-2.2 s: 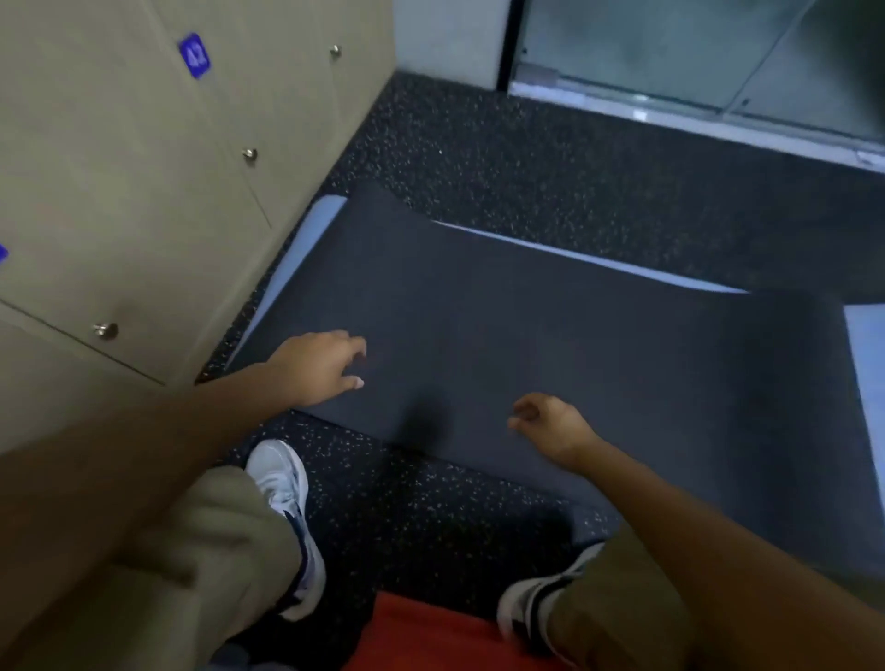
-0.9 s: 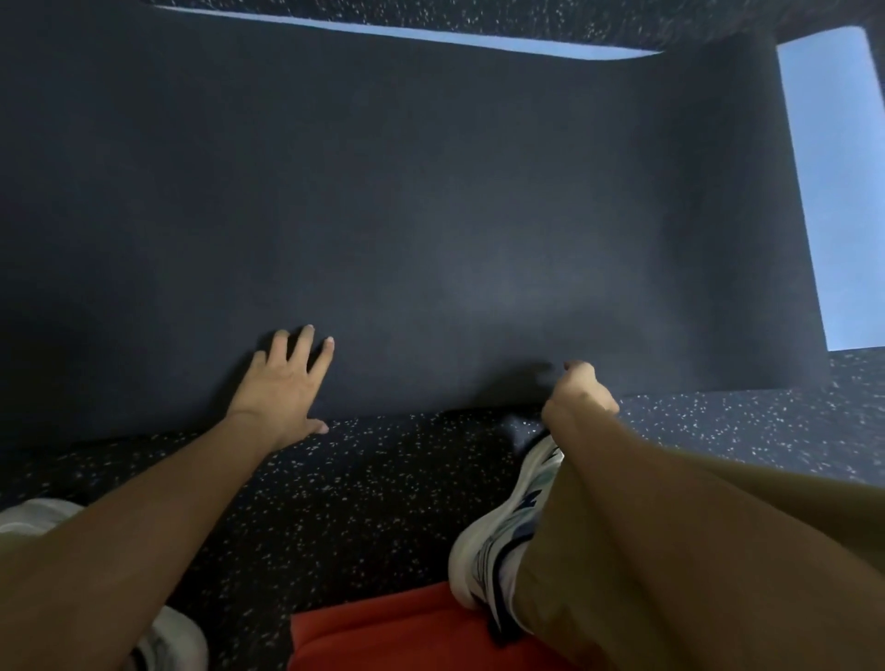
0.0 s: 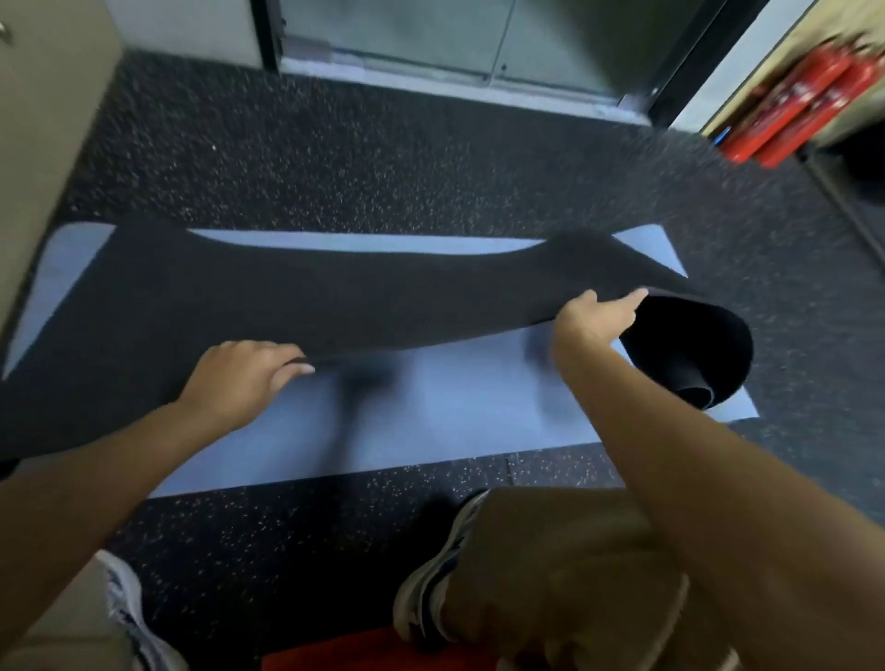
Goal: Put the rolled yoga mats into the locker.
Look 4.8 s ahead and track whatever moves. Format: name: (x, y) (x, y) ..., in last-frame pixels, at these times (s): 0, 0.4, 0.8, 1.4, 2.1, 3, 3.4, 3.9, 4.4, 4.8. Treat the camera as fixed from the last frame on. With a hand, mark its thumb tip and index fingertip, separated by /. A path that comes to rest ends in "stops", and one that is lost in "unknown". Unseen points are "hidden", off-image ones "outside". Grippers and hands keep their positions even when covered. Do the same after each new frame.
black yoga mat: (380, 302) (451, 209) (242, 304) (48, 418) outside outside outside hidden outside hidden
left hand: (306, 367)/(297, 366) (396, 166)/(343, 206) outside outside outside unknown
right hand: (593, 296)/(641, 292) outside outside (28, 554)/(160, 227) (66, 375)/(68, 312) (325, 404)/(372, 242) (381, 279)/(376, 242) outside (25, 397)/(125, 247) outside

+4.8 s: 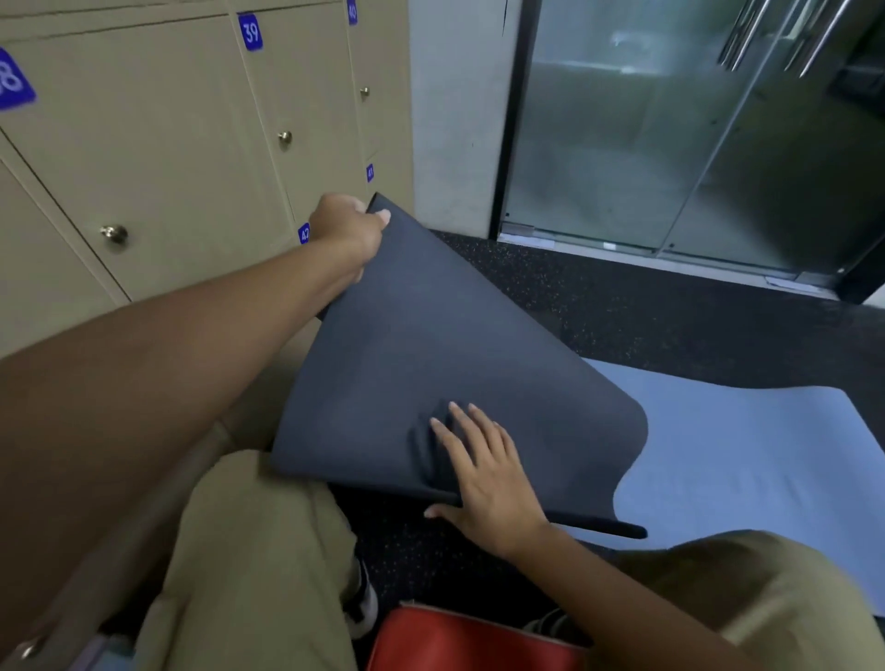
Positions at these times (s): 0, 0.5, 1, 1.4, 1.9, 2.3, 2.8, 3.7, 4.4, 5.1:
black yoga mat: (449, 374) (411, 386) (430, 464) (450, 458) (570, 439) outside outside outside outside (502, 630)
left hand: (379, 212)/(357, 216) (363, 251)/(351, 257) (378, 467)/(364, 479) (319, 427)/(323, 436) (341, 366)/(344, 368) (334, 661)/(367, 644) outside outside outside outside
right hand: (423, 519)/(437, 420) (431, 473)/(453, 444) (437, 521)/(457, 476) (587, 406)/(630, 396) (854, 404)/outside outside outside outside outside outside

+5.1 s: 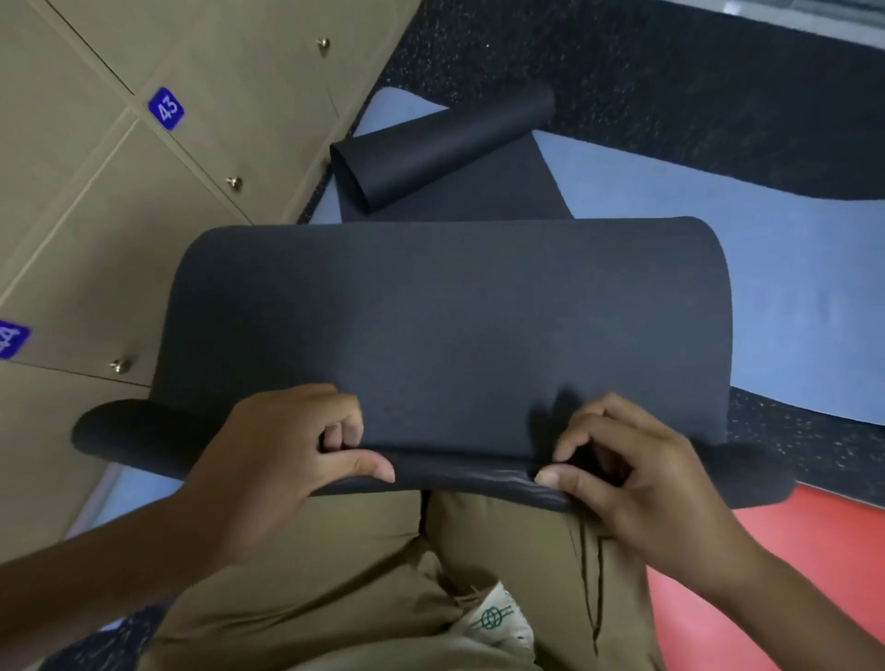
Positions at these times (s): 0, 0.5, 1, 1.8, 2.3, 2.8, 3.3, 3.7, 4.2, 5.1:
black yoga mat: (449, 346) (478, 346) (461, 362) (415, 350) (412, 345) (426, 335) (425, 316) (430, 302) (427, 290) (433, 264)
left hand: (393, 490)/(338, 455) (428, 448)/(394, 453) (394, 476)/(372, 435) (377, 420)/(358, 413) (378, 430)/(350, 407) (383, 375)/(365, 382) (386, 400)/(363, 361) (380, 355)/(373, 359) (390, 309)/(376, 320) (413, 284)/(393, 285)
right hand: (534, 474)/(562, 464) (574, 436)/(581, 448) (542, 479)/(576, 446) (525, 411)/(548, 408) (525, 373)/(561, 395) (516, 415)/(553, 384) (512, 374)/(536, 367) (510, 359)/(523, 341) (507, 334)/(515, 319) (502, 315)/(517, 282)

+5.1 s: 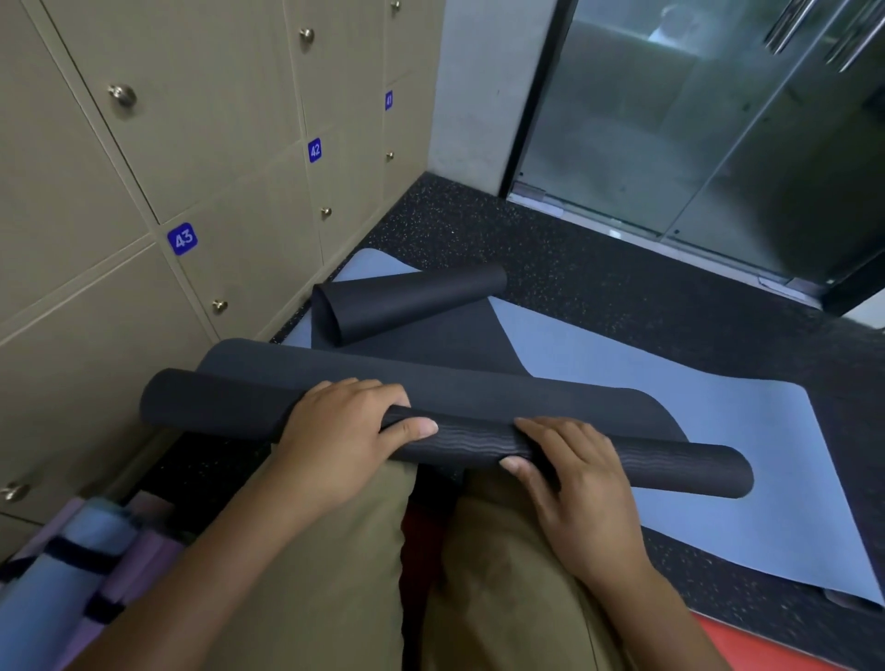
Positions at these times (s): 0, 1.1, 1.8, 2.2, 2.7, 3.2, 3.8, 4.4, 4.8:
black yoga mat: (449, 401) (452, 381) (459, 367) (459, 362) (464, 353) (465, 346) (521, 257) (665, 433) outside
left hand: (436, 418)/(407, 416) (447, 369)/(428, 378) (453, 372)/(430, 354) (455, 338)/(422, 357) (434, 385)/(418, 326) (437, 347)/(414, 316) (480, 247)/(457, 182) (431, 432)/(349, 284) outside
right hand: (512, 455)/(519, 425) (515, 394)/(513, 389) (513, 358)/(517, 368) (496, 377)/(512, 367) (491, 341)/(516, 377) (508, 372)/(528, 336) (609, 268)/(643, 213) outside outside

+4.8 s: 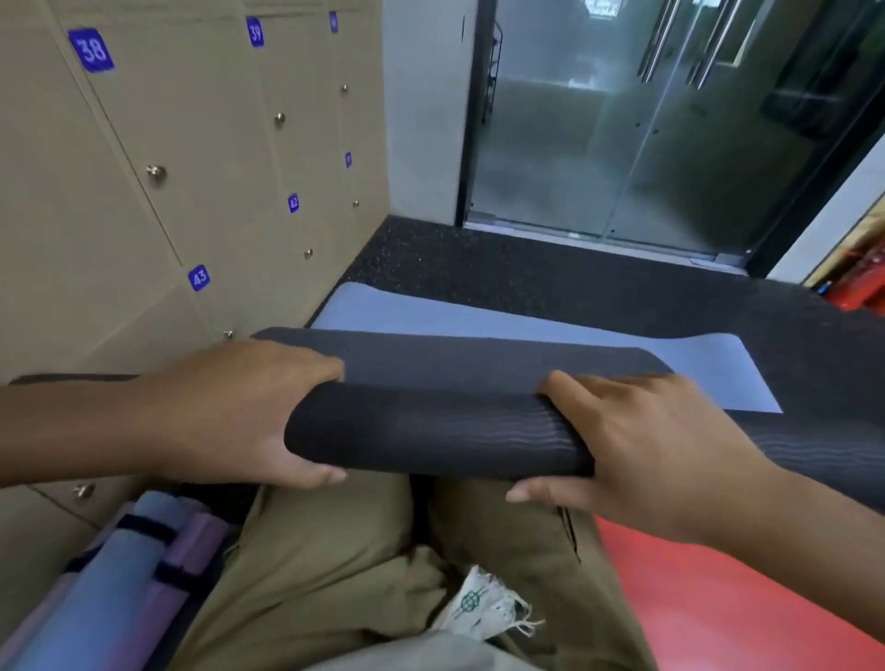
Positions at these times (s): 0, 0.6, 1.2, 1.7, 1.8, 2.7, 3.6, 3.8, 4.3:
black yoga mat: (442, 415) (445, 495) (442, 478) (453, 455) (452, 449) (452, 416) (456, 385) (460, 381) (455, 367)
left hand: (346, 482)/(314, 420) (354, 612)/(334, 540) (366, 550)/(373, 499) (384, 471)/(384, 468) (379, 458)/(388, 443) (412, 448)/(423, 400) (418, 428)/(423, 365) (430, 403)/(427, 359) (427, 399)/(422, 343)
right hand: (514, 490)/(567, 422) (496, 605)/(495, 525) (491, 538)/(478, 495) (495, 501)/(498, 461) (495, 483)/(494, 456) (494, 457)/(507, 418) (492, 406)/(499, 379) (491, 402)/(499, 373) (489, 354)/(491, 359)

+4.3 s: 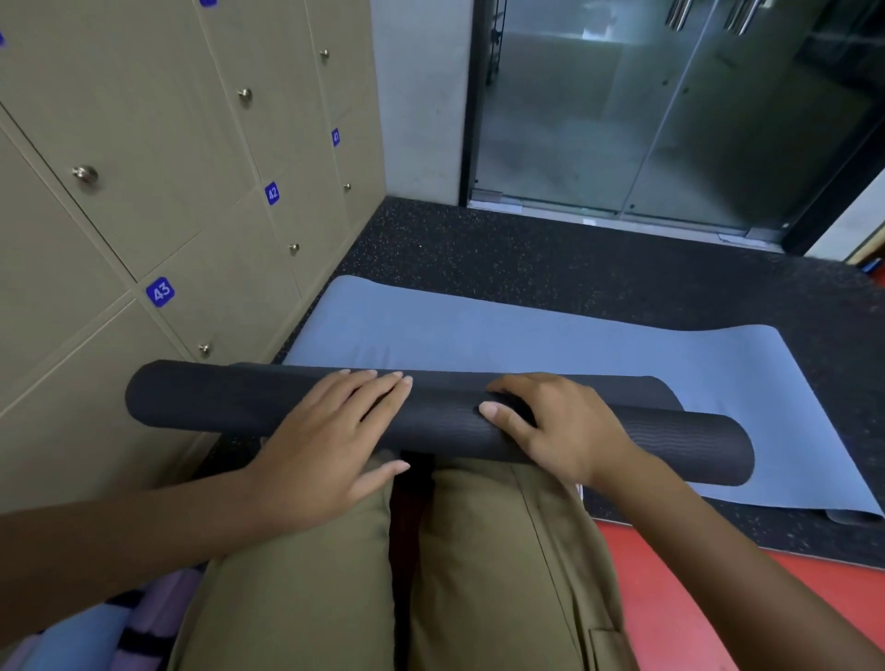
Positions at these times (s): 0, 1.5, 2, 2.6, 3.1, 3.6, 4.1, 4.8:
black yoga mat: (442, 415) (448, 361) (451, 351) (452, 289) (483, 119) (470, 240) outside outside
left hand: (405, 461)/(400, 382) (422, 369)/(415, 331) (420, 381)/(415, 334) (413, 292)/(402, 243) (403, 85)/outside (281, 275)/(236, 114) outside/(265, 626) outside/(326, 637)
right hand: (486, 403)/(491, 397) (474, 343)/(490, 340) (481, 362)/(508, 334) (506, 308)/(520, 237) (570, 105)/outside (636, 297)/(689, 64) outside/(493, 614) outside/(451, 631)

